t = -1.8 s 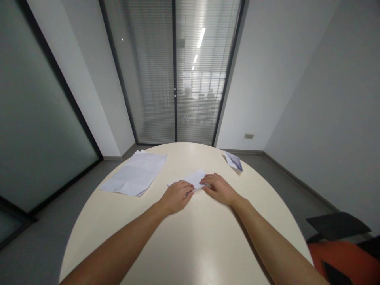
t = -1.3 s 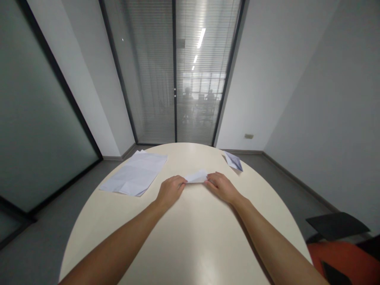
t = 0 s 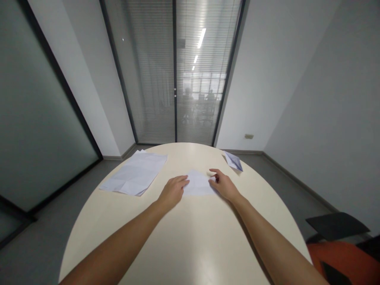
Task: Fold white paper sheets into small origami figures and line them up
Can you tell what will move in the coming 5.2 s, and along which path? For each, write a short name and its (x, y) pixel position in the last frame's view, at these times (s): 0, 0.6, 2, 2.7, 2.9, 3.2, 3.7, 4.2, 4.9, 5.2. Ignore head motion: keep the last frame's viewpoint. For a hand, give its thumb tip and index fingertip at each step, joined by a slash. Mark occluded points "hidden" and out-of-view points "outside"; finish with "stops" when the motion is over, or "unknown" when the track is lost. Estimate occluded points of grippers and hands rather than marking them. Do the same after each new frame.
left hand: (180, 187)/(190, 182) (191, 193)/(195, 189) (182, 186)/(184, 183) (180, 184)/(177, 183) (180, 184)/(179, 182) (178, 184)/(180, 182) (177, 180)/(178, 180) (180, 181)/(179, 183) (188, 188)/(184, 186) (189, 188)/(184, 182)
right hand: (212, 180)/(210, 170) (201, 187)/(196, 181) (210, 181)/(208, 178) (210, 180)/(207, 178) (210, 180)/(207, 179) (209, 180)/(206, 178) (208, 179)/(206, 179) (207, 180)/(205, 181) (196, 185)/(202, 179) (194, 187)/(202, 175)

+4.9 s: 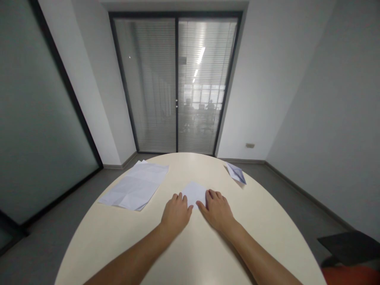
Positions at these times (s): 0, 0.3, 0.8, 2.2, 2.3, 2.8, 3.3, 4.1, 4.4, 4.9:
left hand: (190, 205)/(187, 201) (191, 205)/(186, 197) (192, 207)/(187, 195) (188, 208)/(188, 197) (188, 208)/(188, 198) (183, 209)/(187, 202) (182, 204)/(186, 202) (179, 197)/(183, 196) (177, 196)/(182, 193) (175, 199)/(183, 196)
right hand: (199, 201)/(205, 194) (196, 204)/(204, 190) (196, 204)/(205, 190) (195, 210)/(193, 196) (195, 211)/(193, 196) (195, 211)/(194, 197) (201, 207)/(195, 198) (213, 199)/(209, 191) stops

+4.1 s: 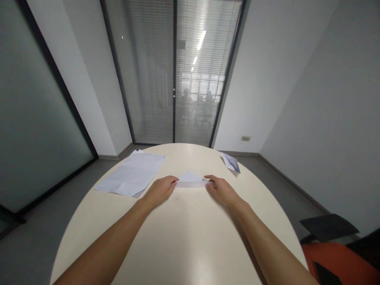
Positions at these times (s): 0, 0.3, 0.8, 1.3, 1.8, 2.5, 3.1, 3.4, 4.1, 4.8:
white folded origami paper: (191, 180) (190, 180) (190, 181) (189, 178) (188, 180) (188, 187) (188, 191) (189, 188) (194, 184) (191, 184)
left hand: (175, 183)/(179, 182) (174, 181)/(178, 179) (172, 184)/(179, 182) (182, 190)/(189, 186) (184, 190)/(183, 185) (185, 190)/(183, 182) (185, 191)/(189, 192) (194, 201)/(190, 194) (187, 189)/(189, 191) (179, 184)/(181, 179)
right hand: (208, 184)/(205, 177) (208, 182)/(205, 177) (209, 182)/(204, 176) (191, 196)/(188, 184) (195, 193)/(192, 181) (196, 197)/(190, 198) (198, 198)/(191, 191) (196, 197)/(191, 191) (202, 188)/(197, 186) (202, 182)/(200, 179)

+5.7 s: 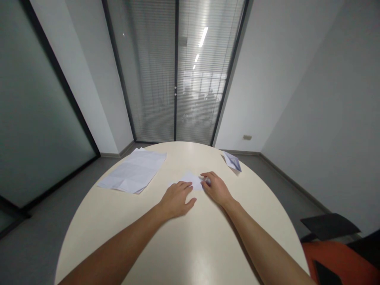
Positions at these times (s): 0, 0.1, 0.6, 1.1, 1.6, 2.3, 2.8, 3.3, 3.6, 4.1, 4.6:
left hand: (195, 199)/(194, 189) (195, 199)/(194, 188) (192, 195)/(194, 186) (193, 197)/(194, 186) (193, 199)/(194, 186) (192, 198)/(194, 186) (191, 196)/(193, 185) (185, 188)/(186, 182) (174, 181)/(174, 182) (173, 181)/(171, 178) (174, 182)/(175, 178)
right hand: (204, 182)/(200, 176) (204, 182)/(201, 175) (195, 189)/(190, 184) (208, 181)/(206, 181) (208, 181)/(206, 177) (204, 183)/(202, 186) (194, 192)/(200, 182) (194, 191)/(202, 180) stops

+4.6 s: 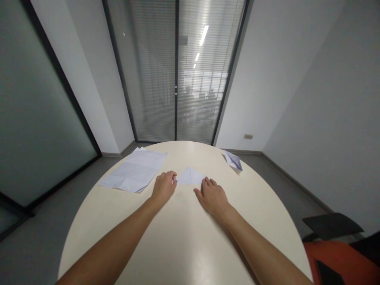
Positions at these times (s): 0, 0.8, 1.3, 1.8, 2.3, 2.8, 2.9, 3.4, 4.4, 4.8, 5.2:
left hand: (175, 180)/(176, 177) (179, 185)/(179, 188) (182, 189)/(181, 186) (181, 188)/(181, 186) (181, 188)/(178, 187) (174, 184)/(175, 188) (174, 184)/(175, 188) (176, 183)/(176, 186) (175, 178)/(176, 180) (178, 180)/(179, 177) (182, 186)/(181, 181)
right hand: (196, 189)/(202, 182) (199, 187)/(203, 179) (202, 186)/(202, 180) (203, 185)/(202, 180) (206, 184)/(207, 185) (209, 183)/(209, 187) (209, 183)/(209, 186) (208, 180)/(208, 182) (210, 177)/(205, 174) (207, 174)/(203, 169) (198, 181)/(195, 178)

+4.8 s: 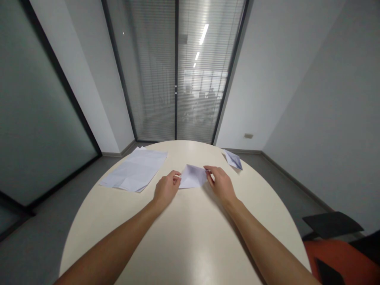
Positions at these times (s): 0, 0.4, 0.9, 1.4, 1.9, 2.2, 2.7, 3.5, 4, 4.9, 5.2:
white folded origami paper: (192, 177) (189, 180) (189, 181) (190, 183) (192, 187) (193, 188) (193, 190) (191, 184) stops
left hand: (178, 179)/(179, 176) (182, 185)/(181, 180) (180, 182)/(184, 175) (187, 190)/(187, 180) (188, 193)/(190, 184) (189, 196)/(192, 186) (190, 196)/(194, 190) (187, 190)/(189, 182) (185, 188)/(187, 181) (185, 188)/(187, 185) (186, 188)/(187, 186)
right hand: (207, 173)/(203, 168) (198, 180)/(195, 177) (194, 190)/(190, 188) (194, 194)/(190, 193) (196, 195)/(193, 180) (194, 197)/(193, 180) (197, 188)/(195, 178) (198, 187)/(193, 182) (194, 197)/(189, 191) (193, 199)/(192, 187) (193, 200)/(192, 187)

